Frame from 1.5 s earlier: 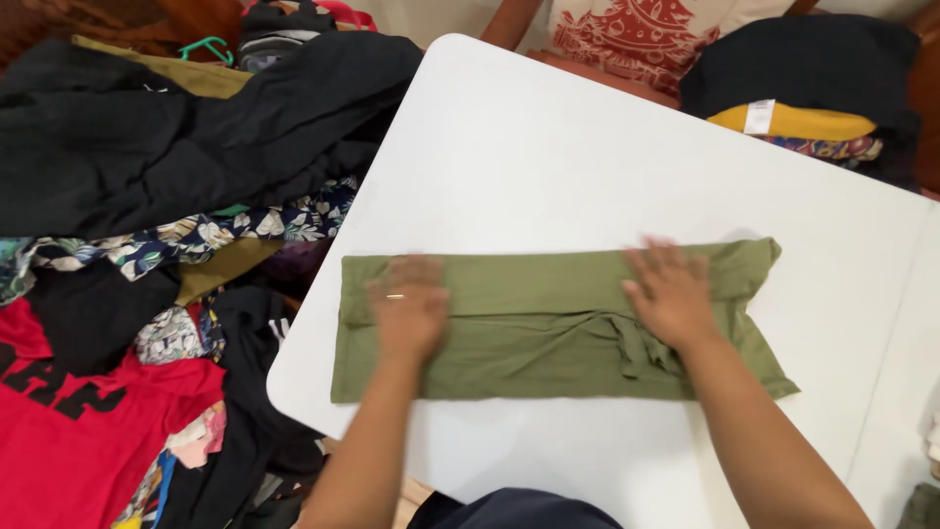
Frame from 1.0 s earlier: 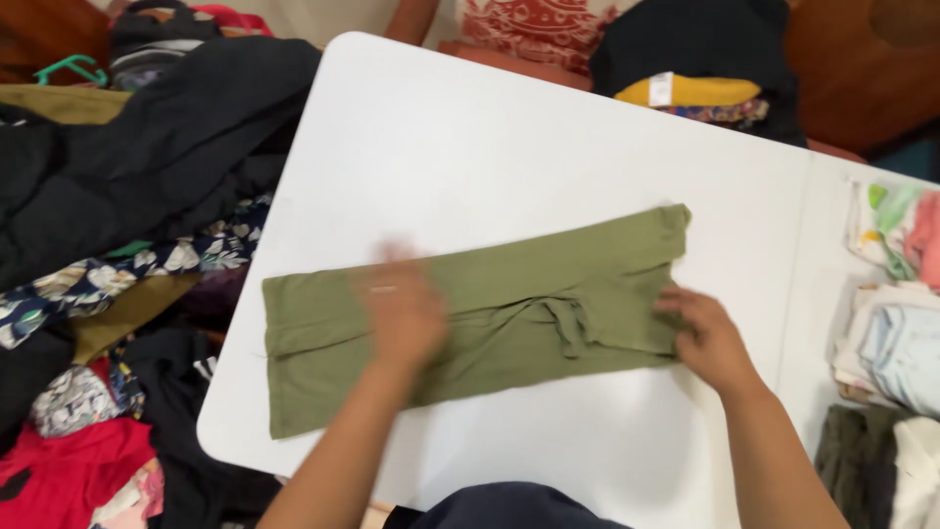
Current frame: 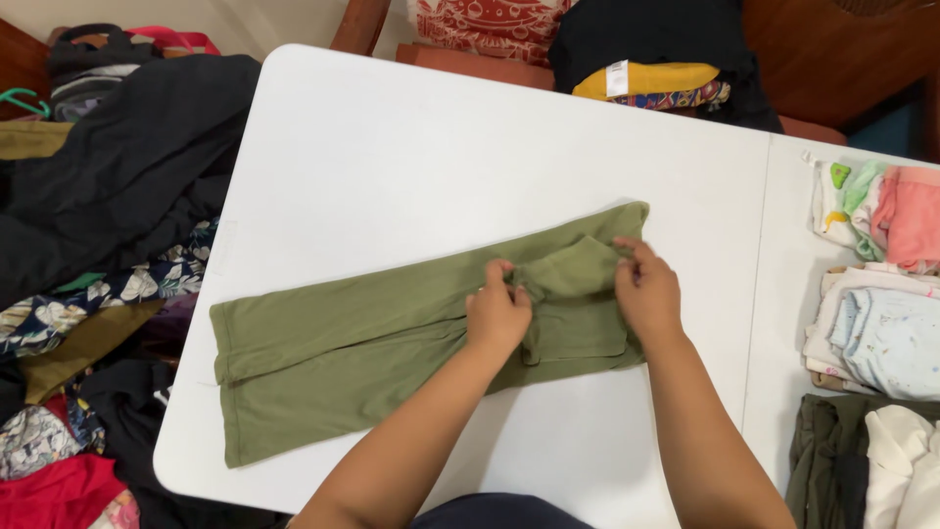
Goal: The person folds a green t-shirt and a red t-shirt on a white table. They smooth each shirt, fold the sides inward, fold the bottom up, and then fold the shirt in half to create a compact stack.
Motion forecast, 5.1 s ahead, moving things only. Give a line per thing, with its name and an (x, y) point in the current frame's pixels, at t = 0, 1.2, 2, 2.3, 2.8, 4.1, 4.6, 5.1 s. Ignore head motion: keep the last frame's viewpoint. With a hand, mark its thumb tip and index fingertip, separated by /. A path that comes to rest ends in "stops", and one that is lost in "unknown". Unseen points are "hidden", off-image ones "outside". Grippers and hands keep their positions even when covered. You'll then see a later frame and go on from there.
olive green t-shirt: (433, 335) (445, 335) (402, 331) (446, 322) (462, 320) (472, 318) (432, 343) (466, 344)
left hand: (521, 288)/(508, 267) (241, 330)/(221, 342) (222, 354)/(221, 322) (389, 356)/(363, 297) (371, 349)/(374, 330) (354, 351)/(346, 326) (447, 378)/(410, 306) (424, 359)/(406, 321)
right hand: (621, 260)/(618, 237) (371, 342)/(367, 301) (332, 359)/(336, 314) (461, 322)/(439, 311) (427, 330)/(437, 311) (377, 360)/(397, 318) (486, 341)/(465, 321) (522, 338)/(526, 309)

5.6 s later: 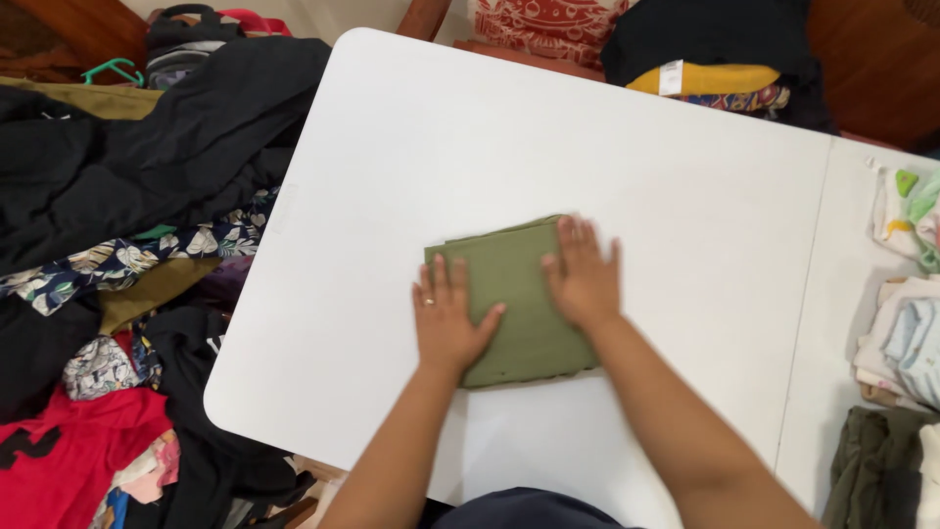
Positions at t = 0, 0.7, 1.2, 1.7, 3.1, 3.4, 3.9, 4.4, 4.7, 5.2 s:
olive green t-shirt: (514, 301) (571, 289) (578, 356) (571, 360) (575, 342) (590, 326) (587, 336) (589, 333) (591, 339) (585, 393)
left hand: (494, 309)/(460, 265) (532, 355)/(546, 327) (496, 409)/(514, 382) (487, 349)/(476, 342) (515, 372)/(512, 327) (533, 358)/(529, 314) (557, 290)/(549, 246) (570, 349)/(574, 306) (523, 306)/(507, 291) (528, 380)/(495, 319)
right hand: (540, 265)/(553, 225) (644, 322)/(601, 308) (663, 368)/(669, 349) (510, 278)/(533, 245) (544, 251)/(545, 223) (541, 366)/(548, 319) (572, 342)/(594, 299) (593, 383)/(618, 342) (647, 372)/(678, 357) (638, 408)/(674, 374)

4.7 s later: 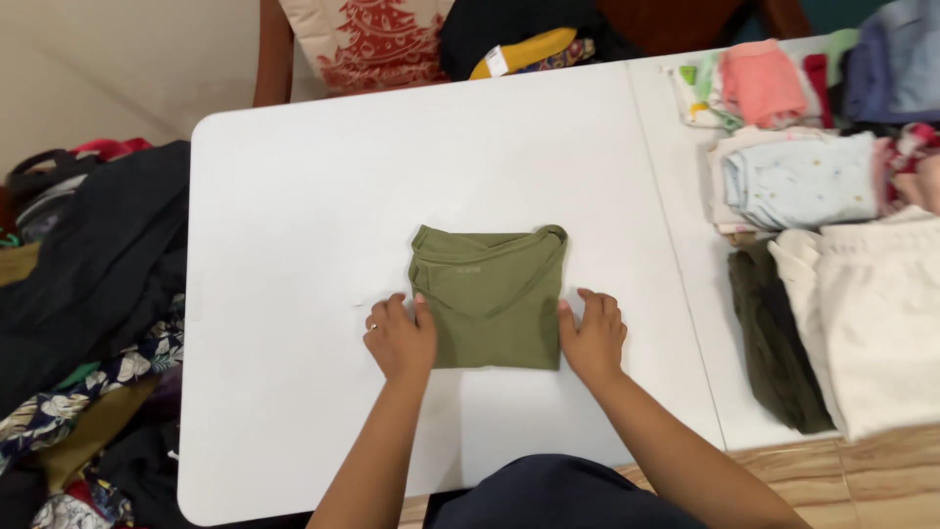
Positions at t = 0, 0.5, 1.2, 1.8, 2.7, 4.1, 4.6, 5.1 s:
olive green t-shirt: (489, 298) (503, 346) outside outside outside outside hidden hidden
left hand: (430, 299)/(414, 292) (460, 359)/(416, 322) (917, 352)/(923, 259) outside outside outside outside outside
right hand: (556, 308)/(578, 286) (561, 342)/(580, 301) outside outside outside outside (753, 487)/(725, 409) (484, 521)/(439, 464)

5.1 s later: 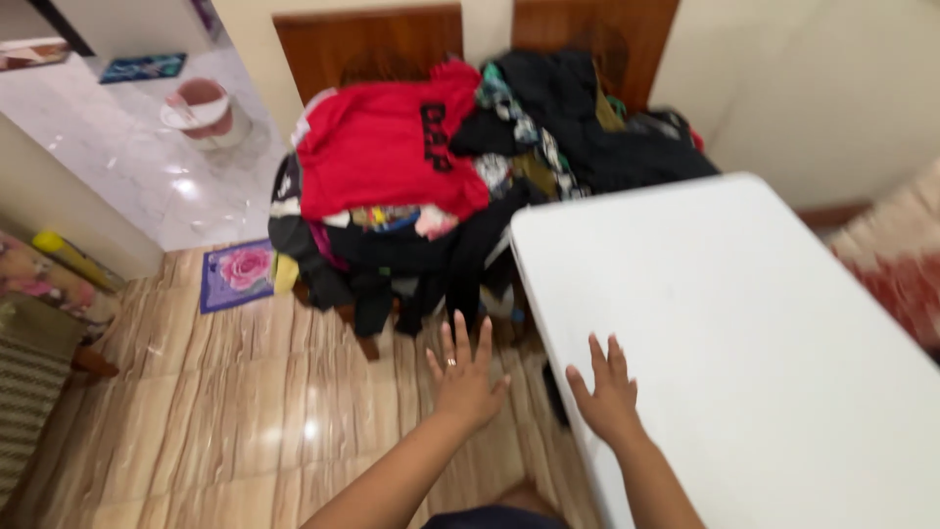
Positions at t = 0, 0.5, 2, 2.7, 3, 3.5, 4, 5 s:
red GAP t-shirt: (385, 147) (385, 147) (432, 146) (696, 205) (913, 126) (736, 340) (683, 347) (695, 353)
left hand: (508, 378)/(486, 318) (503, 273)/(479, 227) (427, 196)/(429, 171) (583, 79)/(596, 68) outside (572, 245)/(588, 248) (583, 277)/(590, 264) (687, 203)/(677, 204)
right hand: (569, 368)/(594, 335) (515, 251)/(528, 221) (539, 72)/(519, 72) outside outside outside (790, 483)/(813, 480) (921, 392)/outside

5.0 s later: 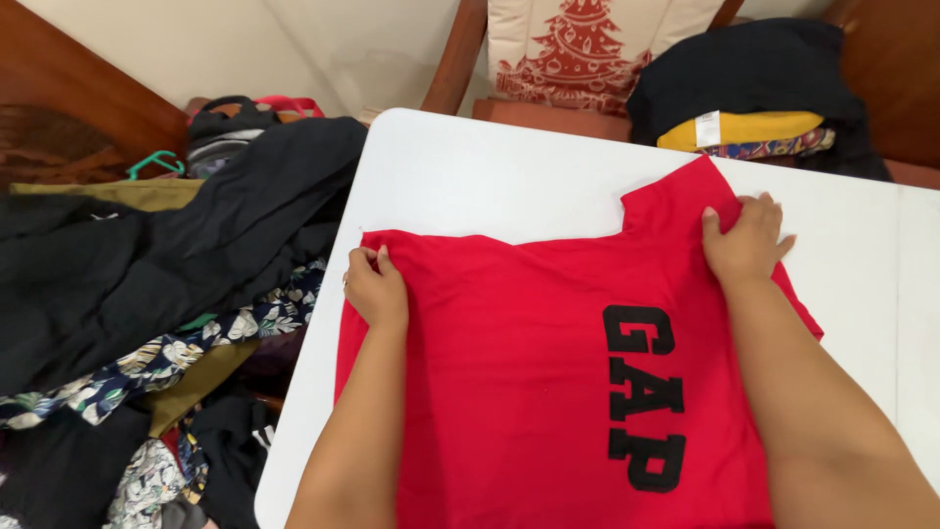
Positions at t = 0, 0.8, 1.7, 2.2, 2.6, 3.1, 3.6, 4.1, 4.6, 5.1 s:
red GAP t-shirt: (566, 382) (565, 378) (598, 314) (615, 260) (575, 370) (573, 394) (573, 429) (571, 434) (570, 414) (582, 432)
left hand: (385, 250)/(377, 259) (518, 326)/(503, 288) (328, 200)/(311, 201) (286, 316)/(305, 293) (382, 424)/(384, 413) (370, 494)/(372, 475) (409, 501)/(401, 477) (416, 495)/(384, 460) (681, 433)/(660, 412) (670, 471)/(680, 468)
right hand: (711, 214)/(741, 202) (580, 344)/(584, 299) outside outside (793, 462)/(772, 435) (819, 507)/(799, 478) (753, 498)/(741, 462) (742, 465)/(764, 424) (776, 419)/(792, 395) (820, 482)/(821, 480)

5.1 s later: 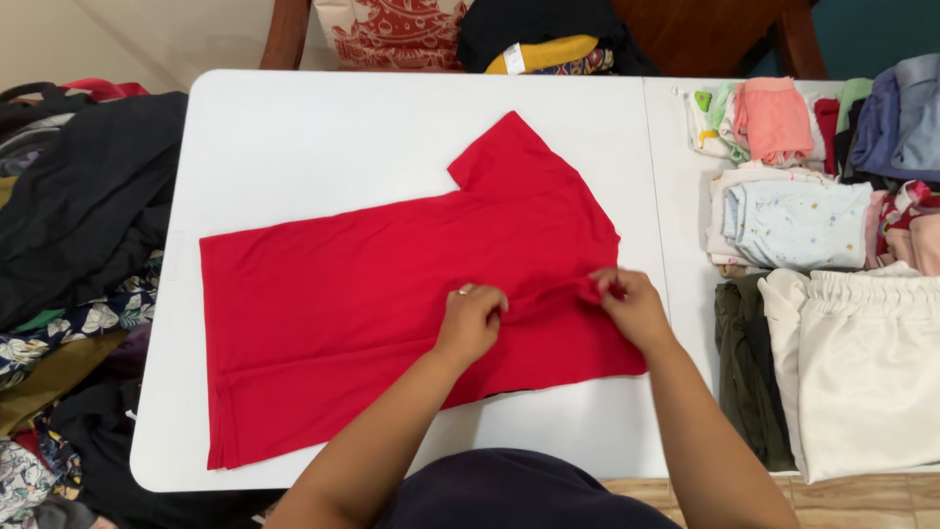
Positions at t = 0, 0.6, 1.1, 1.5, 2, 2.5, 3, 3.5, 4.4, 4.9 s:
red GAP t-shirt: (423, 306) (424, 302) (418, 302) (412, 297) (406, 323) (409, 328) (404, 334) (417, 339) (441, 335) (438, 337)
left hand: (492, 313)/(497, 307) (445, 309)/(420, 277) (287, 252)/(266, 230) (245, 247)/(240, 229) (216, 313)/(219, 302) (206, 381)/(218, 364) (340, 324)/(324, 290) (307, 321)/(286, 299) (522, 287)/(494, 266) (496, 307)/(493, 290)
right hand: (601, 290)/(600, 288) (533, 303)/(538, 270) (503, 225)/(511, 193) (502, 148)/(521, 132) (608, 236)/(601, 219) (609, 298)/(589, 289) (456, 277)/(454, 247) (597, 286)/(585, 253) (597, 266)/(604, 232) (587, 302)/(569, 269)

